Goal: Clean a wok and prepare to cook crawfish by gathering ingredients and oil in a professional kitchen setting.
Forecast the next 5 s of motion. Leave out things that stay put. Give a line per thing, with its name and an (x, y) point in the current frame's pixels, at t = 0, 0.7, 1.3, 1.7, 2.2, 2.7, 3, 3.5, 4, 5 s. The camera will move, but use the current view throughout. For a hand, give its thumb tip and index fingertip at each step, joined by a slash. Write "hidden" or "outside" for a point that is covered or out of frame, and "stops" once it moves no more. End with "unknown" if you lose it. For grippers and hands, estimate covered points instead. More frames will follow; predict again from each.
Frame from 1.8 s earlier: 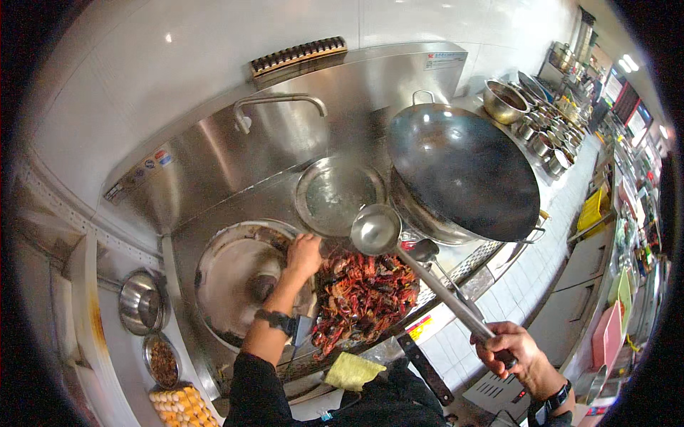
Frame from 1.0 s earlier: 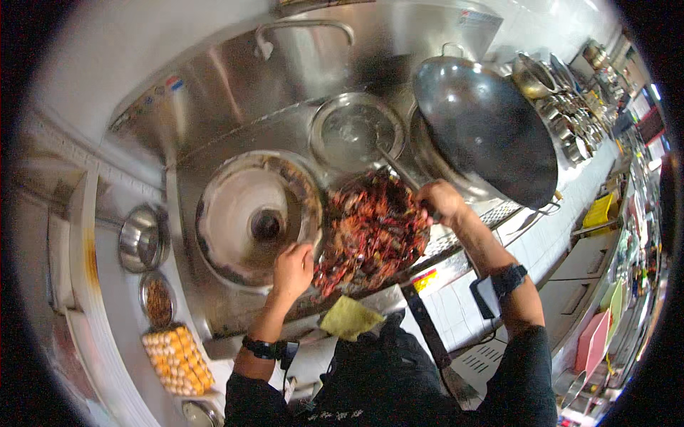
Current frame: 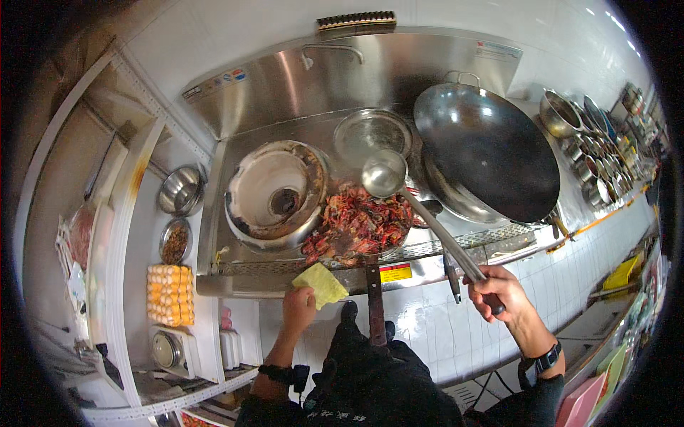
long steel ladle: (420, 210) (397, 163) (369, 160) (374, 190) (403, 197) (431, 214) (435, 220) (460, 232) (487, 252) (487, 252)
single red crawfish: hidden hidden hidden hidden hidden (303, 244) (312, 218) hidden hidden hidden
left hand: (311, 295)/(310, 291) (317, 258)/(313, 246) (324, 254)/(323, 235) (329, 265)/(327, 239) (322, 261)/(320, 239) (307, 253)/(305, 237) (314, 227)/(313, 208) (353, 209)/(351, 187) (528, 283)/(531, 272) (577, 160)/(575, 159)
right hand: (481, 285)/(472, 284) (432, 215)/(438, 211) (437, 194)/(420, 198) (463, 268)/(445, 271) (461, 315)/(459, 301) (452, 306)/(457, 294) (447, 305)/(454, 294) (465, 288)/(470, 279) (498, 301)/(500, 288) (589, 151)/(588, 151)

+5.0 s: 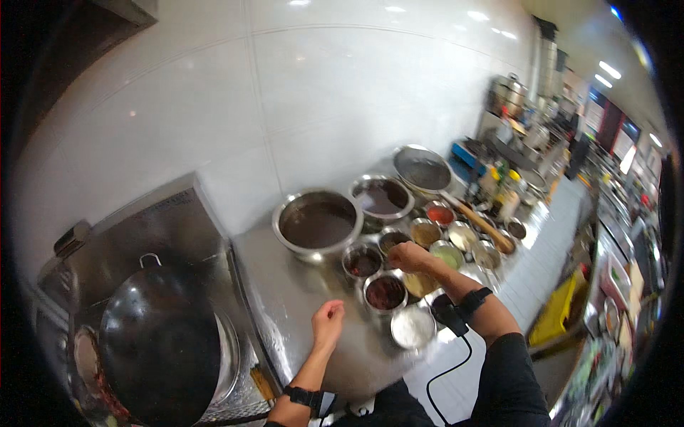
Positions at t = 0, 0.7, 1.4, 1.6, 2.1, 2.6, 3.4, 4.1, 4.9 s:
large steel oil bowl: (317, 224) (318, 230) (298, 251) (285, 281) (245, 337) (233, 336) (214, 339) (207, 326) (173, 326)
left hand: (344, 305)/(344, 301) (331, 268)/(328, 269) (310, 296)/(307, 300) (290, 330)/(288, 338) (249, 387)/(249, 390) (241, 386)/(243, 386) (234, 383)/(237, 385) stops
right hand: (395, 261)/(394, 260) (332, 198)/(335, 198) (326, 193)/(322, 195) (318, 203)/(315, 206) (275, 231)/(274, 236) (254, 221)/(254, 227) (224, 222)/(225, 224) (203, 207)/(210, 205) (146, 221)/(156, 215)

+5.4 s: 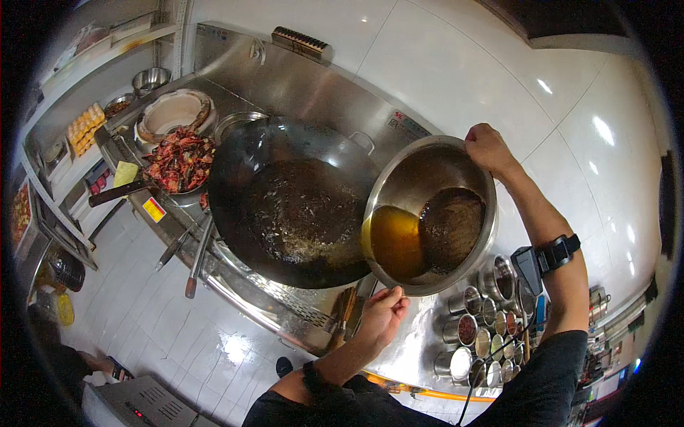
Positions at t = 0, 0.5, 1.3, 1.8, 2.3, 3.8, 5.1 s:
large steel oil bowl: (430, 216) (426, 208) (426, 231) (444, 269) (455, 254) (378, 200) (347, 244)
left hand: (397, 288)/(397, 292) (396, 285)/(401, 289) (397, 290)/(399, 298) (411, 310)/(411, 319) (421, 306)/(424, 315) (381, 283)/(390, 289) (290, 158)/(271, 137)
right hand: (471, 141)/(471, 141) (455, 130)/(458, 124) (477, 184)/(475, 188) (485, 241)/(484, 245) (491, 208)/(489, 211) (389, 121)/(394, 117) (341, 122)/(341, 125)

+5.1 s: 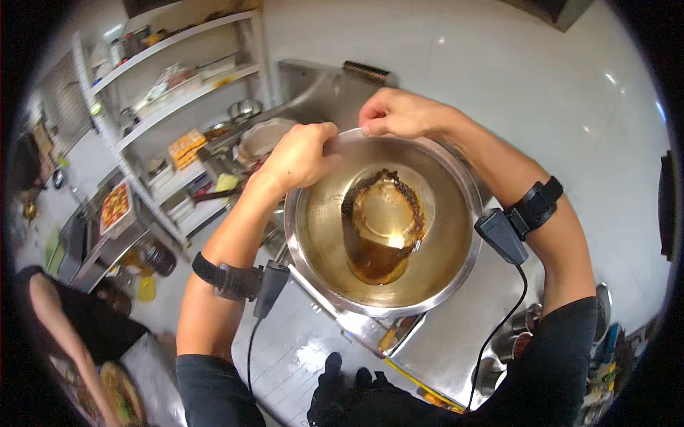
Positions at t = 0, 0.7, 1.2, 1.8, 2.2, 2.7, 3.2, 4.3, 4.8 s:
large steel oil bowl: (383, 222) (194, 320) (178, 296) (169, 275) (160, 277) (144, 286) (125, 290) (95, 352) (87, 369)
metal spatula with dark handle: (275, 231) (275, 231) (275, 231) (268, 220) (238, 193) (165, 147) (116, 154) (63, 270) (55, 293)
left hand: (339, 159)/(328, 146) (156, 333)/(154, 335) (153, 316)/(153, 319) (159, 302)/(159, 305) (161, 301)/(163, 306) (147, 306)/(151, 310) (133, 298)/(137, 297) (101, 351)/(104, 353) (95, 367)/(98, 368)
right hand: (369, 132)/(374, 134) (207, 263)/(208, 258) (261, 250)/(272, 256) (264, 240)/(263, 238) (229, 229)/(234, 224) (173, 180)/(176, 176) (130, 174)/(130, 172) (80, 255)/(80, 258) (70, 273)/(70, 276)

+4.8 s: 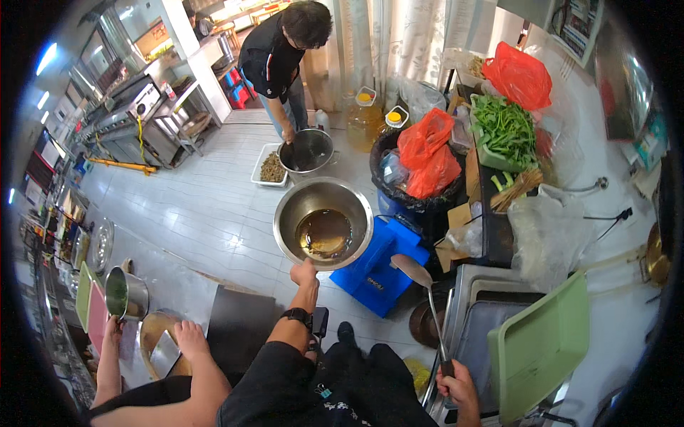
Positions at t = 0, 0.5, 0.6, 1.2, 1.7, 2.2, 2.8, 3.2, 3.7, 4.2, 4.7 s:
large steel oil bowl: (323, 224) (336, 168) (348, 153) (387, 138) (365, 128) (350, 115) (360, 114) (367, 114) (397, 107) (404, 116) (404, 120)
metal spatula with dark handle: (433, 310) (431, 241) (421, 217) (411, 160) (409, 179) (413, 171) (417, 161) (420, 156) (409, 169) (429, 183) (431, 183)
red plastic bag: (429, 153) (429, 153) (429, 153) (429, 153) (429, 153) (434, 169) (433, 181) (423, 176) (424, 184) stops
left hand: (306, 261)/(304, 264) (300, 180)/(296, 185) (307, 157)/(304, 161) (349, 139)/(350, 140) (331, 121)/(331, 124) (314, 111)/(315, 111) (329, 110)/(331, 109) (338, 107)/(336, 108) (365, 108)/(361, 108) (374, 119)/(373, 121) (376, 109)/(371, 109)
right hand: (438, 383)/(438, 375) (429, 309)/(431, 305) (421, 284)/(425, 280) (364, 197)/(373, 198) (390, 208)/(398, 210) (414, 185)/(421, 185) (417, 179)/(419, 182) (403, 176)/(417, 180) (387, 192)/(401, 196) (406, 208)/(422, 211) (405, 211)/(421, 211)

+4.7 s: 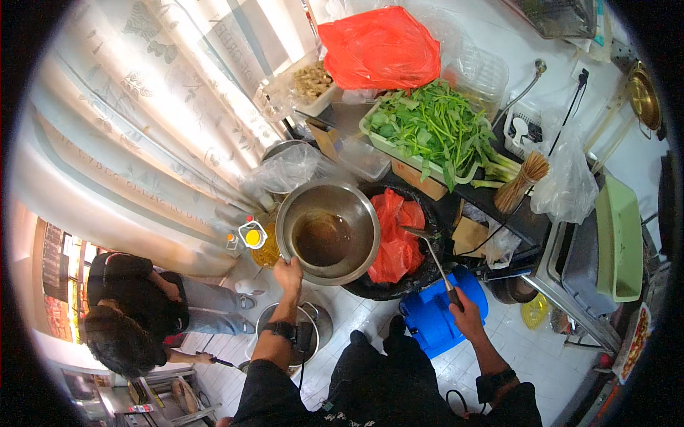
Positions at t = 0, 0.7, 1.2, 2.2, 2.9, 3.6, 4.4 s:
large steel oil bowl: (327, 232) (339, 219) (348, 221) (355, 239) (364, 243) stops
metal spatula with dark handle: (437, 262) (416, 293) (405, 281) (377, 259) (372, 258) (375, 258) (377, 254)
left hand: (294, 259)/(290, 263) (303, 230)/(299, 227) (311, 239)/(309, 244) (316, 248)/(314, 249) (323, 253)/(321, 255) (331, 254)/(327, 258) (334, 256)/(330, 260)
right hand: (451, 307)/(457, 287) (428, 336)/(436, 319) (420, 328)/(425, 311) (381, 283)/(385, 267) (392, 284)/(392, 270) (392, 283)/(395, 270) (389, 277)/(394, 265)

